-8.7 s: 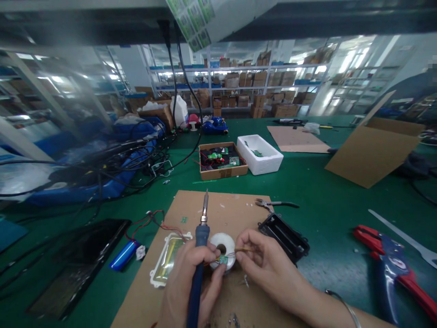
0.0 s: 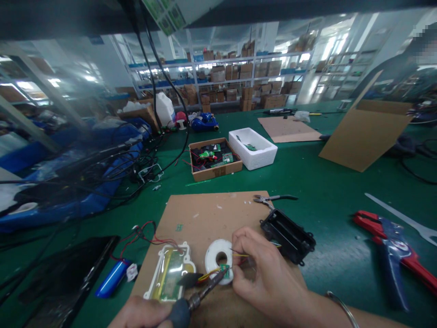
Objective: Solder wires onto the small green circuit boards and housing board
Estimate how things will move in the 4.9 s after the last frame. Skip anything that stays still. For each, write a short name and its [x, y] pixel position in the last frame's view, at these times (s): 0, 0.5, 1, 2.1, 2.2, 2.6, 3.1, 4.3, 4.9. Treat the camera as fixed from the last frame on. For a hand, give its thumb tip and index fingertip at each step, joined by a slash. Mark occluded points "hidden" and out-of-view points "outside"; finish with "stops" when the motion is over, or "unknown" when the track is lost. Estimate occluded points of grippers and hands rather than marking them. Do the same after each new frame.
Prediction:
blue-handled soldering iron: hidden hidden hidden [205, 272] [205, 272] [205, 272] [186, 283] [203, 274] [203, 274]
thin red, yellow and black wires: [241, 255] [240, 254] [241, 254] [248, 268] [248, 268] [242, 266] [240, 271] [241, 276] [246, 278]
right hand: [241, 268]/[238, 270] [242, 267]/[238, 270] [240, 267]/[238, 271] [264, 254]/[252, 255] [261, 254]/[251, 264] [247, 265]/[241, 270] [244, 269]/[242, 277] [249, 265]/[247, 264] [240, 274]/[241, 286]

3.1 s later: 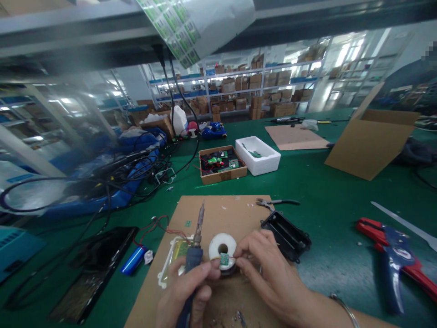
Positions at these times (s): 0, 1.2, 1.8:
blue-handled soldering iron: [194, 259] [207, 256] [207, 255]
left hand: [207, 289]/[209, 269] [217, 283]/[221, 270] [216, 281]/[222, 270]
right hand: [242, 258]/[240, 264] [247, 254]/[245, 254] [239, 262]/[239, 271]

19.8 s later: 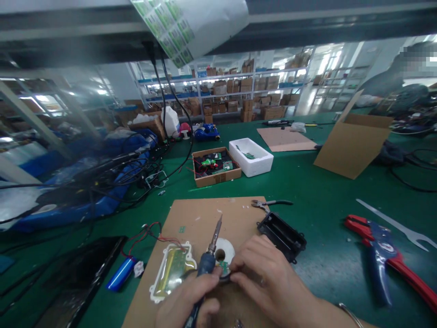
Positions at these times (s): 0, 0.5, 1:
thin red, yellow and black wires: [238, 271] [246, 264] [239, 268]
right hand: [236, 273]/[234, 276] [273, 260]/[269, 266] [242, 266]/[238, 272]

